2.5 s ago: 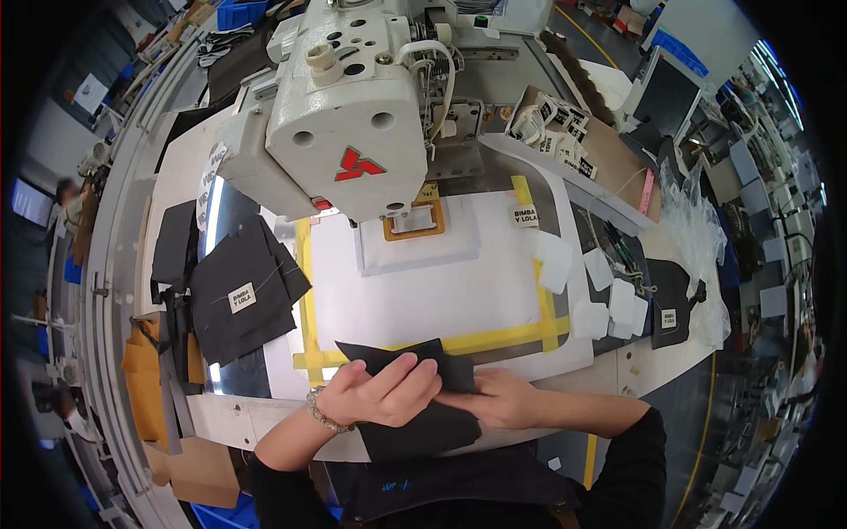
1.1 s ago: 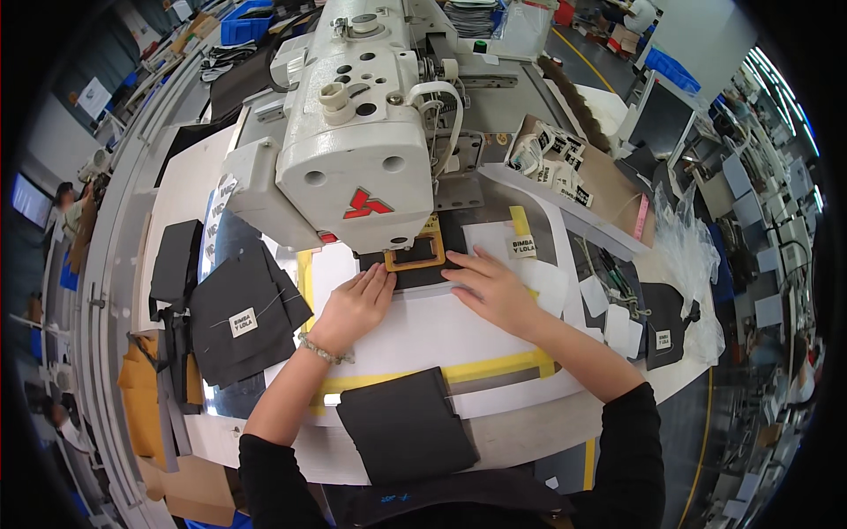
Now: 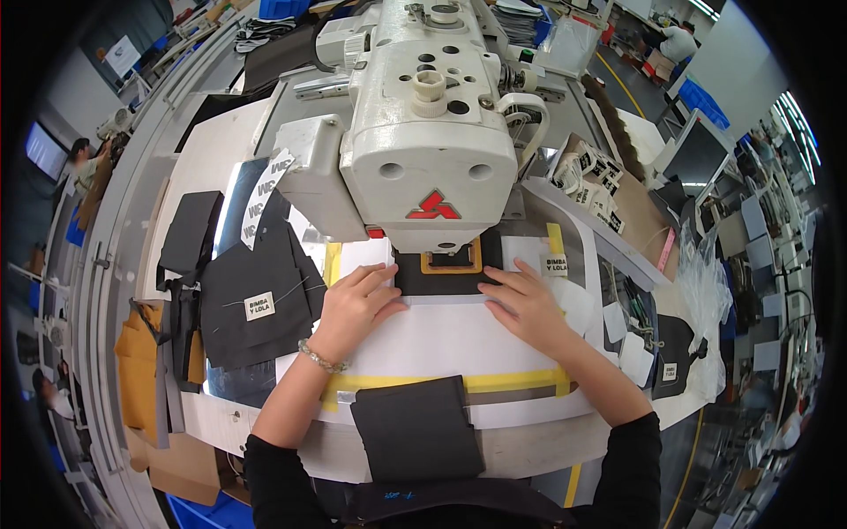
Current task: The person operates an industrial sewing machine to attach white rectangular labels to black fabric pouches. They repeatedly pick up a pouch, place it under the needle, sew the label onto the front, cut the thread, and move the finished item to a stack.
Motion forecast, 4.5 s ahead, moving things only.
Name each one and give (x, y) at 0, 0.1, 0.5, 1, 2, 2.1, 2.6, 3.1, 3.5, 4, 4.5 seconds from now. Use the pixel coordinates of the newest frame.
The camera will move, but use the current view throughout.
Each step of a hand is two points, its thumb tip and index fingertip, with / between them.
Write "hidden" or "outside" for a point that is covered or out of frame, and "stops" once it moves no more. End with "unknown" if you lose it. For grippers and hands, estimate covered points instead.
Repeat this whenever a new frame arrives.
white BIMBA Y LOLA label: (556, 266) (556, 266) (556, 266) (556, 266) (558, 262) (556, 261) (477, 317) (445, 264) stops
left hand: (400, 308)/(393, 295) (400, 307)/(394, 296) (401, 306)/(398, 298) (397, 305)/(396, 300) (395, 306)/(395, 301) (395, 307)/(395, 300) (463, 332)/(470, 318) (429, 280)/(433, 276) (433, 286)/(438, 272) (437, 303)/(443, 271) (440, 308)/(441, 264)
right hand: (490, 307)/(487, 290) (498, 308)/(492, 291) (512, 307)/(505, 296) (504, 314)/(499, 291) (555, 282)/(555, 256) (553, 280)/(554, 255) (478, 330)/(469, 316) (461, 278)/(458, 272) (460, 277)/(457, 268) (461, 293)/(459, 277) (457, 297)/(451, 264)

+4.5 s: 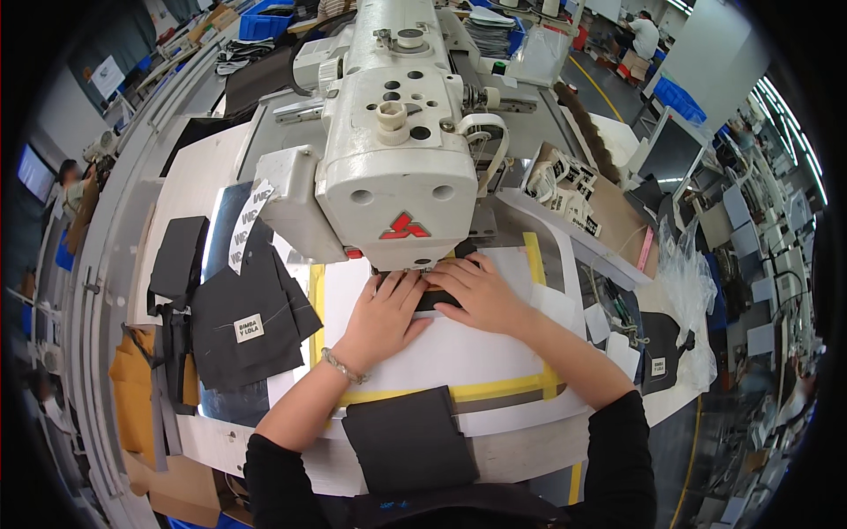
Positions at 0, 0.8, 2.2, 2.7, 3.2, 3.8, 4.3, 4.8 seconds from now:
black fabric pouch piece: (429, 286) (423, 288) (425, 286) (424, 287) (420, 284) (419, 276) (417, 274) (404, 284)
white BIMBA Y LOLA label: (427, 274) (425, 274) (425, 273) (420, 274) (420, 270) (419, 263) (417, 265) (402, 273)
left hand: (424, 321)/(422, 279) (422, 318)/(391, 267) (426, 318)/(393, 264) (420, 318)/(391, 265) (419, 313)/(391, 259) (414, 303)/(388, 253) (407, 301)/(381, 261) (378, 305)/(381, 282)
right hand: (440, 310)/(432, 278) (436, 307)/(420, 277) (452, 309)/(432, 278) (450, 309)/(431, 281) (446, 301)/(428, 275) (446, 288)/(433, 265) (444, 291)/(434, 277) (433, 308)/(423, 293)

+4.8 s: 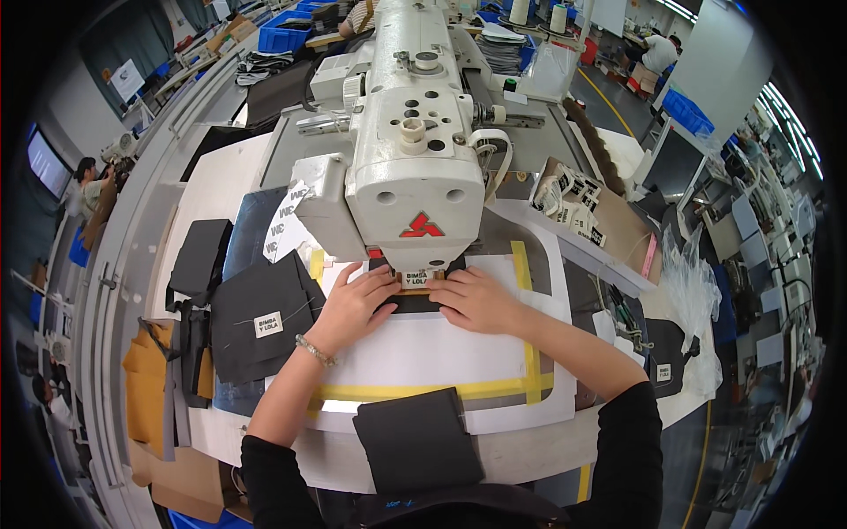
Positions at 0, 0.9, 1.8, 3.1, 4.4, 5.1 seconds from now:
black fabric pouch piece: (417, 288) (423, 291) (433, 293) (440, 288) (436, 332) (406, 338)
white BIMBA Y LOLA label: (416, 279) (424, 281) (431, 280) (439, 277) (433, 349) (413, 350)
left hand: (392, 309)/(395, 287) (404, 299)/(414, 289) (410, 298)/(422, 286) (394, 313)/(397, 293) (382, 378)/(400, 366) (380, 376)/(382, 373)
right hand: (444, 312)/(434, 298) (443, 313)/(437, 292) (451, 301)/(447, 290) (475, 298)/(476, 288) (572, 327)/(576, 302) (619, 305)/(624, 298)

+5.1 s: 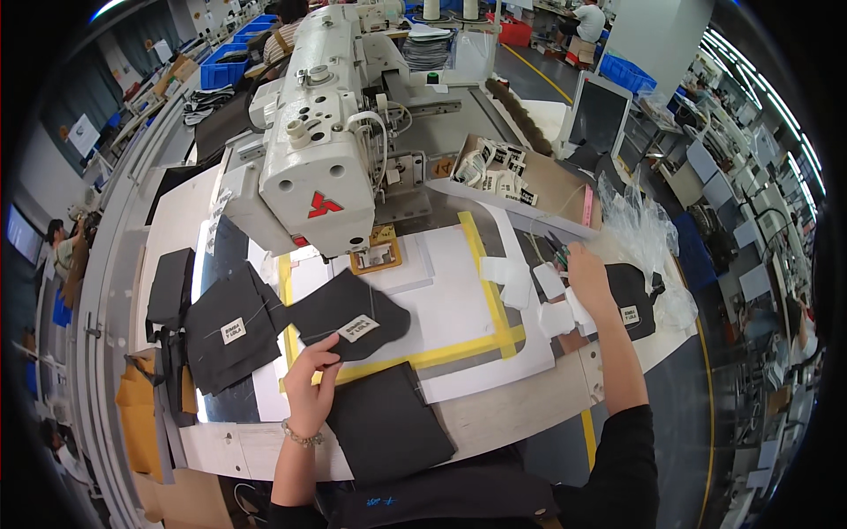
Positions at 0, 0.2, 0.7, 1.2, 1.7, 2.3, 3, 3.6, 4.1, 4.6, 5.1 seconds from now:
black fabric pouch piece: (347, 316) (336, 340) (343, 348) (361, 356) (324, 318) (233, 330) stops
white BIMBA Y LOLA label: (357, 328) (356, 347) (367, 350) (384, 360) (298, 352) (230, 340) stops
thread snips: (559, 247) (582, 208) (407, 283) (386, 287) (418, 268) (509, 233) (539, 238) stops
thin white backing patch: hidden hidden hidden hidden hidden hidden hidden (535, 295) (456, 332) (394, 297) (392, 285)
left hand: (336, 360)/(335, 355) (362, 388)/(367, 383) (379, 395)/(388, 386) (393, 395)/(401, 387) (295, 303)/(294, 293) (209, 359)/(193, 344) (297, 315)/(292, 294) (380, 315)/(393, 299) (438, 351)/(455, 344) (383, 303)/(382, 303) (389, 320)/(390, 295)
right hand: (569, 260)/(573, 253) (594, 227)/(595, 211) (419, 290)/(400, 274) (399, 299)/(383, 282) (431, 281)/(419, 256) (515, 244)/(510, 220) (535, 287)/(531, 271) (528, 288)/(533, 289) (455, 337)/(456, 329) (406, 301)/(409, 299) (414, 289)/(407, 284)

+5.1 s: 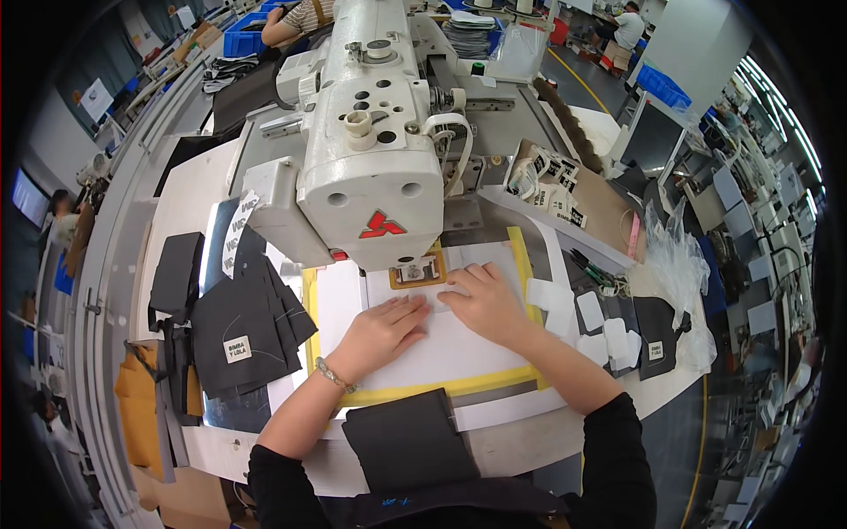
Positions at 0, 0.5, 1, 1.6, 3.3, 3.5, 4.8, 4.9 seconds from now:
thin white backing patch: (431, 302) (422, 281) (418, 273) stops
stack of black fabric pieces: (410, 440) (410, 440) (410, 440) (410, 440) (417, 448) (417, 452) (456, 378) (456, 377)
left hand: (421, 336)/(426, 310) (420, 337)/(424, 290) (429, 338)/(415, 286) (432, 330)/(410, 270) (397, 443)/(395, 407) (402, 439)/(402, 398) (437, 363)/(444, 337) (437, 362)/(444, 337)
right hand: (452, 304)/(445, 298) (450, 304)/(440, 283) (450, 304)/(439, 283) (451, 303)/(438, 283) (509, 374)/(504, 350) (511, 373)/(508, 348) (485, 381)/(479, 365) (483, 384)/(476, 368)

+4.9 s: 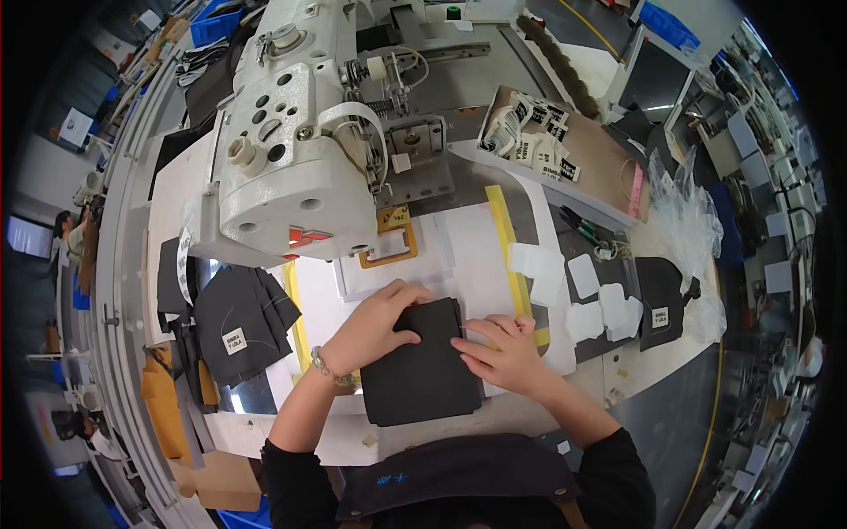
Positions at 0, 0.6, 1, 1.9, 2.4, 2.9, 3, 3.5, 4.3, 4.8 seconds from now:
stack of black fabric pieces: (420, 364) (416, 357) (387, 371) stops
black fabric pouch piece: hidden (420, 356) (423, 344) (474, 256) (422, 248) (394, 253) stops
left hand: (418, 337)/(422, 311) (415, 344)/(413, 339) (418, 328)/(423, 324) (423, 310)/(432, 297) (380, 294)/(386, 282) (355, 301)/(361, 285) (355, 303)/(361, 286) (359, 303)/(347, 288) (361, 304)/(352, 296) (361, 303)/(351, 295)
right hand: (467, 355)/(458, 341) (464, 364)/(456, 348) (469, 370)/(447, 354) (505, 284)/(513, 223) (454, 289)/(444, 248) (444, 271)/(430, 257) (445, 270)/(430, 257) (447, 266)/(429, 256) (451, 266)/(428, 257) (460, 260)/(429, 255)

